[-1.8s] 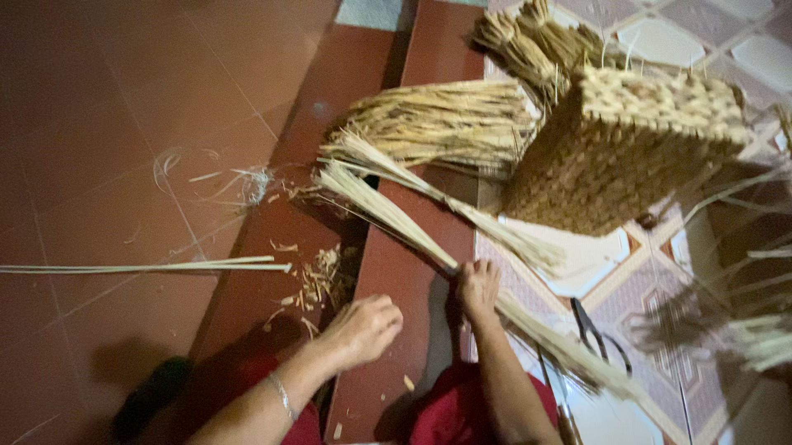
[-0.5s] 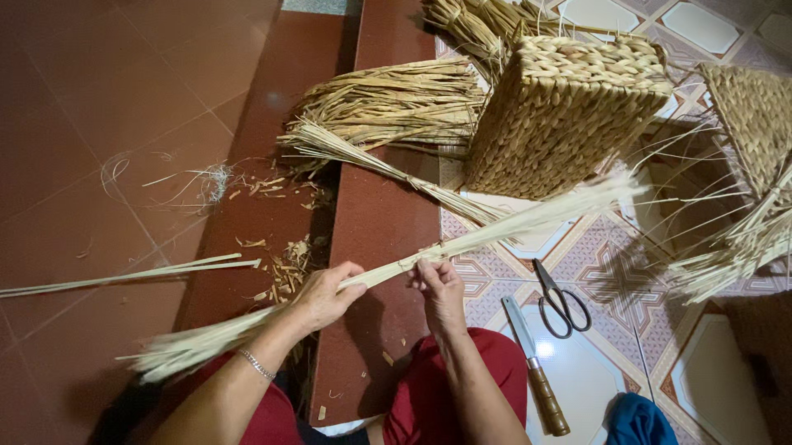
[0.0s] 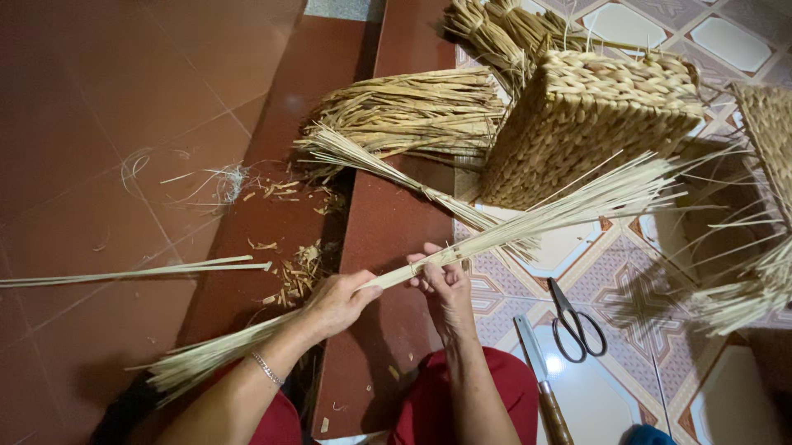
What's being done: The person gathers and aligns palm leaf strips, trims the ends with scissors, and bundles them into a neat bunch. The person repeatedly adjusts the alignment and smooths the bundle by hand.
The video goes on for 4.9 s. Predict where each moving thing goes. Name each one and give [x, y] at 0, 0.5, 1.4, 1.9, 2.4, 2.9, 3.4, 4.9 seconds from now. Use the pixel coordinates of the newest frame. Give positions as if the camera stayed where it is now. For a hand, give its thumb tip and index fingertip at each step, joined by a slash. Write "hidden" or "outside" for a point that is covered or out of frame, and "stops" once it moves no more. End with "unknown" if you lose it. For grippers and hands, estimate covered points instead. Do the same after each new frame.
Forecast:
long bundle of pale palm strips: [402, 273] [413, 270] [395, 280] [384, 287] [388, 287] [394, 287] [400, 287] [378, 267]
thin fibre tie: [412, 271] [409, 269] [395, 271] [386, 258] [380, 257] [387, 256] [400, 258] hidden
left hand: [377, 290]/[377, 287] [404, 280]/[402, 276] [392, 261]/[399, 265] [390, 258]/[393, 256] [384, 250]/[375, 261] [376, 244]/[375, 237] [405, 276]/[397, 280] [365, 272]/[365, 294]
right hand: [431, 264]/[428, 247] [413, 273]/[409, 267] [417, 275]/[410, 267] [416, 275]/[413, 270] [410, 278]/[408, 276] [414, 279]/[414, 275] [414, 286]/[413, 277] [406, 293]/[405, 291]

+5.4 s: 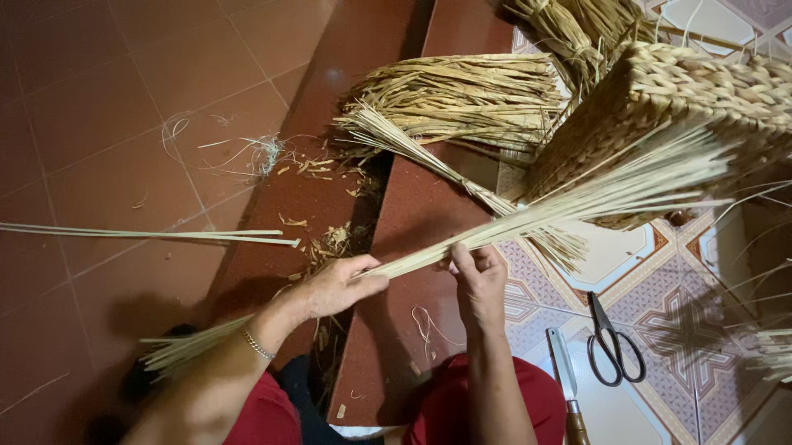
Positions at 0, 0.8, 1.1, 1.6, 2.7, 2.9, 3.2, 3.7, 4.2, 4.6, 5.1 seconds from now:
long bundle of pale palm strips: [408, 263] [410, 271] [376, 276] [286, 303] [256, 324] [244, 319] [198, 304] [295, 265] [366, 279] [363, 274] [361, 272]
left hand: [383, 282]/[380, 285] [384, 281]/[377, 300] [349, 282]/[330, 304] [273, 306]/[252, 327] [253, 323]/[233, 350] [243, 319]/[221, 344] [202, 309]/[197, 330] [291, 276]/[299, 282] [372, 269]/[367, 286] [366, 257]/[367, 274] [357, 262]/[355, 280]
right hand: [457, 247]/[454, 247] [459, 266]/[464, 254] [476, 257]/[478, 253] [493, 247]/[496, 246] [468, 257]/[476, 250] [476, 244]/[477, 248] [541, 256]/[543, 255] [406, 279]/[406, 254] [427, 271]/[424, 265] [433, 272]/[425, 263] [425, 273]/[417, 265]

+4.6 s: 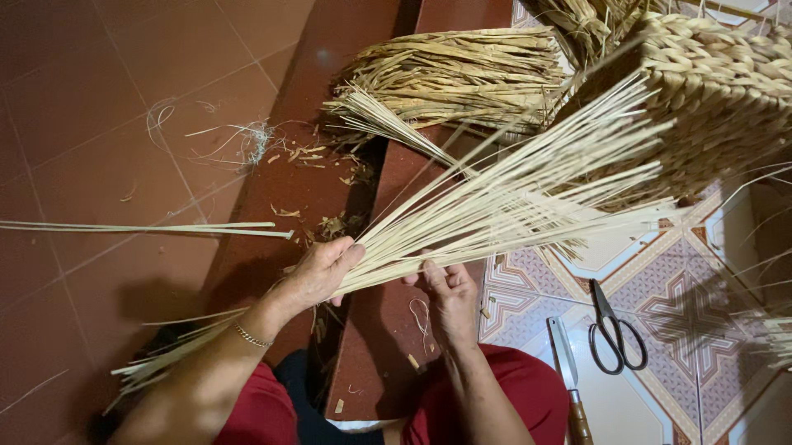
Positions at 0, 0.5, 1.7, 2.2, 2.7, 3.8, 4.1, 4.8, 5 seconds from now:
long bundle of pale palm strips: [359, 266] [357, 264] [319, 273] [311, 283] [292, 268] [288, 274] [287, 272] [287, 265] [284, 266]
left hand: [361, 249]/[363, 266] [353, 254]/[351, 272] [315, 284]/[312, 285] [312, 295]/[307, 297] [297, 281]/[298, 285] [292, 288]/[300, 284] [298, 285]/[307, 271] [294, 283]/[299, 276] [294, 281]/[299, 275]
right hand: [430, 262]/[423, 253] [422, 264]/[415, 255] [517, 239]/[530, 229] [487, 246]/[493, 249] [494, 255]/[491, 255] [466, 250]/[462, 250] [484, 244]/[483, 243] [490, 251]/[490, 239] [534, 253]/[534, 246]

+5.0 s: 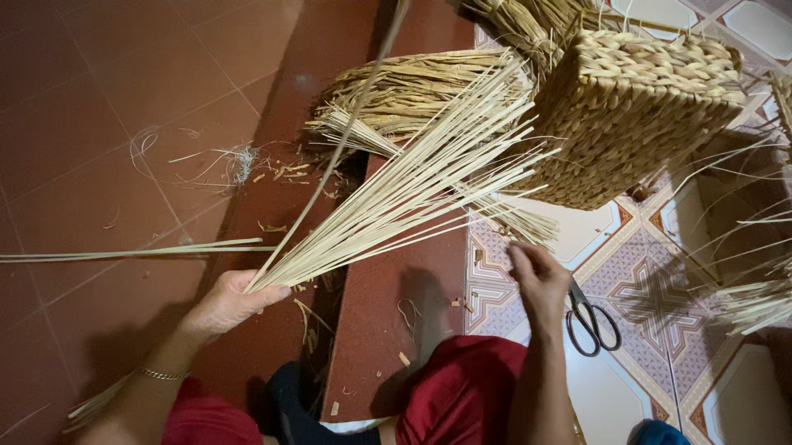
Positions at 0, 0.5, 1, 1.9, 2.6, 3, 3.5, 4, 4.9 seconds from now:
long bundle of pale palm strips: [275, 278] [276, 283] [275, 286] [270, 287] [270, 288] [270, 284] [270, 282] [262, 288] [251, 292]
black metal scissors: [585, 311] [584, 311] [576, 316] [470, 279] [461, 279] [497, 270] [500, 262] [510, 261] [513, 265]
left hand: [285, 291]/[289, 287] [283, 296]/[286, 297] [281, 299]/[284, 301] [276, 298]/[281, 293] [274, 300]/[277, 295] [273, 296]/[277, 299] [265, 287]/[271, 309] [252, 293]/[257, 313] [245, 300]/[245, 318]
right hand: [512, 250]/[511, 244] [577, 323]/[591, 305] [568, 323]/[594, 311] [520, 272]/[437, 261] [491, 262]/[428, 255] [517, 272]/[489, 250] [498, 265]/[490, 255] [542, 258]/[486, 239] [522, 261]/[493, 252]

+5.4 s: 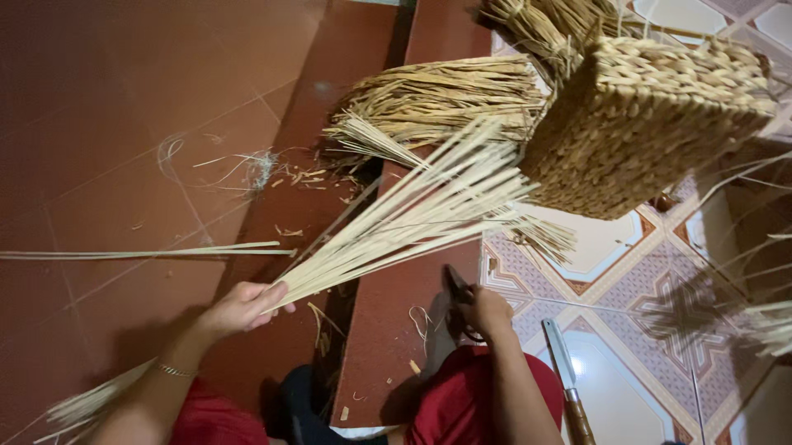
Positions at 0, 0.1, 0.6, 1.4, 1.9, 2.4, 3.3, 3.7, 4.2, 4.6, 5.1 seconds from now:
long bundle of pale palm strips: [291, 287] [295, 285] [300, 275] [307, 281] [293, 262] [280, 267] [299, 268] [305, 277] [216, 277] [231, 273] [282, 291]
black metal scissors: [463, 303] [464, 303] [452, 308] [431, 258] [440, 278] [444, 297] [425, 318] stops
single thin palm strip: hidden hidden hidden [420, 249] [387, 247] [384, 263] [382, 248] [391, 252] [427, 213] [424, 199] hidden
left hand: [282, 289]/[287, 313] [288, 287]/[293, 309] [300, 278]/[299, 296] [306, 285]/[304, 295] [296, 273]/[301, 279] [292, 289]/[293, 283] [312, 282]/[315, 274] [314, 289]/[312, 292] [228, 283]/[228, 283] [228, 281]/[234, 290] [287, 301]/[280, 301]
right hand: [454, 308]/[467, 292] [461, 310]/[470, 295] [441, 326]/[442, 292] [416, 268]/[438, 235] [430, 282]/[439, 257] [437, 293]/[438, 281] [413, 316]/[421, 284] [385, 259]/[377, 259] [533, 243]/[526, 243] [490, 235]/[483, 236] [343, 251]/[339, 254]

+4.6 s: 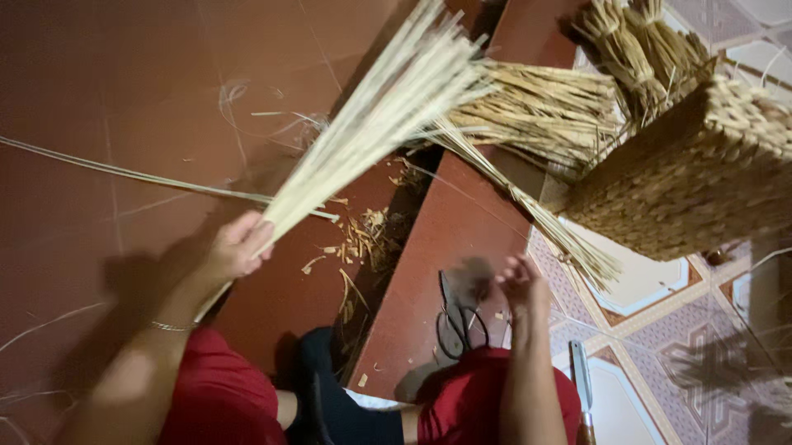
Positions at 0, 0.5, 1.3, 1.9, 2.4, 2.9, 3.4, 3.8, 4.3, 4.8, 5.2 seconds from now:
long bundle of pale palm strips: [275, 222] [320, 251] [331, 248] [328, 253] [314, 253] [309, 261] [309, 259] [267, 243] [289, 248] [304, 264] [289, 249]
left hand: [271, 229]/[273, 239] [323, 262]/[315, 260] [327, 242]/[341, 254] [327, 263]/[335, 268] [317, 268]/[320, 269] [309, 279]/[309, 280] [312, 273]/[312, 275] [274, 257]/[273, 258] [299, 261]/[300, 257] [315, 276]/[310, 281] [296, 262]/[296, 265]
right hand: [526, 249]/[518, 247] [386, 228]/[380, 230] [405, 247]/[398, 229] [391, 251]/[386, 243] [393, 263]/[389, 275] [489, 228]/[496, 227] [547, 232]/[544, 237] [615, 249]/[605, 255] [412, 268]/[419, 240] [471, 241]/[462, 254] [643, 270]/[625, 278]

